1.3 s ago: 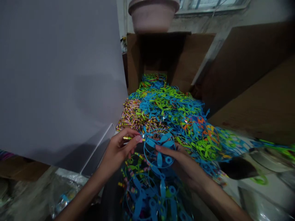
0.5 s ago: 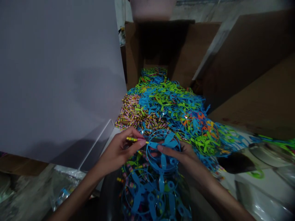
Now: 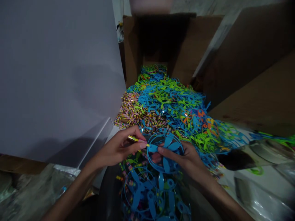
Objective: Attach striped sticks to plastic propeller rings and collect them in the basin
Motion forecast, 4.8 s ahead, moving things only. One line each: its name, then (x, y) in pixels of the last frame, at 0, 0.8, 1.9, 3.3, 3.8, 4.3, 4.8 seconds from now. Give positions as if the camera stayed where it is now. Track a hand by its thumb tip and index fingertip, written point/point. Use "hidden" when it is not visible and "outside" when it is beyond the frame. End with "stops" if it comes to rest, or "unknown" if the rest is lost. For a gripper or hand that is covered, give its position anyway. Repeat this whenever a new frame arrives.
blue propeller ring: (164, 152) (161, 151) (158, 168) hidden hidden hidden hidden
blue propeller ring: (167, 154) (165, 154) (173, 137) (174, 147) (173, 147) hidden hidden
left hand: (147, 144)/(144, 144) (149, 145)/(141, 147) (134, 119)/(134, 119) (160, 139)/(155, 140) (161, 140)/(156, 141) (131, 130)/(134, 129) (135, 133)/(135, 133)
right hand: (159, 147)/(157, 149) (156, 147)/(154, 153) (170, 134)/(171, 140) (165, 141)/(164, 143) (165, 142)/(163, 144) (160, 125)/(161, 126) (158, 110)/(157, 113)

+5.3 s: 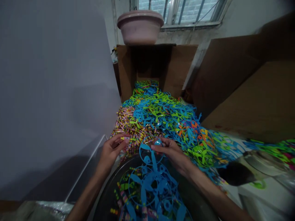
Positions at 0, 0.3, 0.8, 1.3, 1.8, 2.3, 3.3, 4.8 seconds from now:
blue propeller ring: (152, 150) (152, 163) (159, 176) (161, 187) (161, 193) hidden hidden hidden
striped stick: (126, 139) (136, 145) (137, 160) (136, 167) (137, 176) hidden hidden hidden
left hand: (129, 139)/(129, 138) (140, 145)/(138, 142) (148, 160)/(145, 160) (148, 169)/(142, 174) (147, 180)/(141, 182) (127, 145)/(127, 142) (125, 142)/(124, 140) (146, 156)/(146, 164)
right hand: (151, 145)/(153, 144) (148, 156)/(153, 157) (150, 169)/(157, 172) (149, 178)/(155, 188) (146, 189)/(152, 194) (180, 136)/(190, 126) (175, 132)/(175, 133) (154, 163)/(155, 168)

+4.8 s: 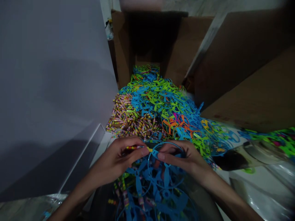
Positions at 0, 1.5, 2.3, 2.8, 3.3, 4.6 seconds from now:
blue propeller ring: (167, 163) (163, 180) (169, 161) (169, 161) (169, 161) hidden
orange propeller ring: (171, 126) (171, 126) (171, 126) (178, 116) (173, 121) (158, 165)
striped stick: (139, 148) (139, 166) (152, 171) (152, 171) (152, 171) hidden
striped stick: hidden hidden hidden hidden (121, 132) (134, 146)
left hand: (149, 149)/(147, 156) (144, 173)/(144, 173) (128, 130)/(129, 128) (133, 132)/(132, 129) (127, 118)/(124, 124) (146, 151)/(144, 150)
right hand: (158, 156)/(158, 161) (152, 174)/(153, 181) (166, 127)/(165, 121) (169, 117)/(175, 107) (174, 114)/(168, 114) (149, 158)/(151, 159)

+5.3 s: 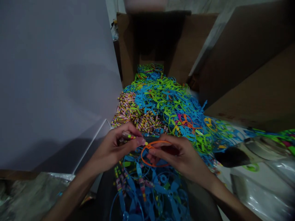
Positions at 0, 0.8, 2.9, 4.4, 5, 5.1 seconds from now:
orange propeller ring: (158, 153) (157, 170) (155, 166) stops
green propeller ring: hidden hidden (165, 120) (151, 162) (157, 170) (155, 169)
striped stick: (137, 139) (135, 149) (140, 147) stops
striped stick: hidden hidden (116, 144) (133, 139) (136, 143) (135, 143)
left hand: (143, 139)/(139, 140) (146, 153)/(141, 153) (124, 144)/(126, 140) (138, 135)/(133, 143) (139, 138)/(137, 146) (138, 137)/(136, 145)
right hand: (149, 150)/(149, 152) (146, 160)/(149, 163) (178, 105)/(165, 112) (142, 151)/(145, 156) (144, 157)/(146, 160) (142, 155)/(145, 159)

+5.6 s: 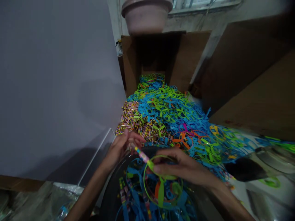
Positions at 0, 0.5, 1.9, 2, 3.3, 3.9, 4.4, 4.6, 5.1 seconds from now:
green propeller ring: (163, 180) (166, 204) stops
green propeller ring: hidden hidden (169, 134) (169, 134) (166, 167) (161, 166) hidden hidden hidden
orange propeller ring: (181, 141) (181, 141) (181, 141) (181, 141) (181, 141) (181, 141) (179, 141) (182, 143) (180, 133)
striped stick: hidden hidden (149, 139) (151, 143) (142, 151) (138, 153) hidden hidden hidden
left hand: (130, 128)/(143, 143) (140, 128)/(134, 123) (151, 143)/(154, 132) (153, 148)/(157, 139) (153, 155)/(150, 157) (149, 160)/(148, 160) (138, 130)/(136, 129) (137, 130)/(134, 128) (135, 125)/(134, 126)
right hand: (152, 172)/(151, 173) (150, 135)/(155, 120) (168, 132)/(171, 132) (168, 132)/(170, 134) (156, 161)/(159, 169) (150, 165)/(151, 168) (176, 141)/(179, 130) (184, 135)/(178, 129) (182, 123)/(180, 125)

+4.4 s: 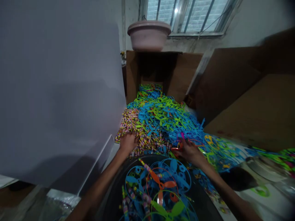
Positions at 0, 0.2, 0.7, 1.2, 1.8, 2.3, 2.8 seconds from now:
orange propeller ring: (178, 150) (181, 151) (181, 142) (160, 138) (169, 135) (164, 135) (163, 147)
striped stick: hidden hidden (132, 137) (143, 135) (140, 136) (141, 154) (136, 162)
left hand: (138, 137)/(136, 136) (137, 136)/(134, 135) (138, 133)/(136, 133) (152, 136)/(152, 142) (145, 138)/(145, 128) (151, 147)/(147, 148) (142, 156)/(139, 155)
right hand: (175, 149)/(177, 138) (182, 144)/(177, 138) (182, 132)/(180, 133) (163, 142)/(160, 137) (161, 136)/(154, 138) (157, 135)/(149, 137) (154, 140)/(144, 139)

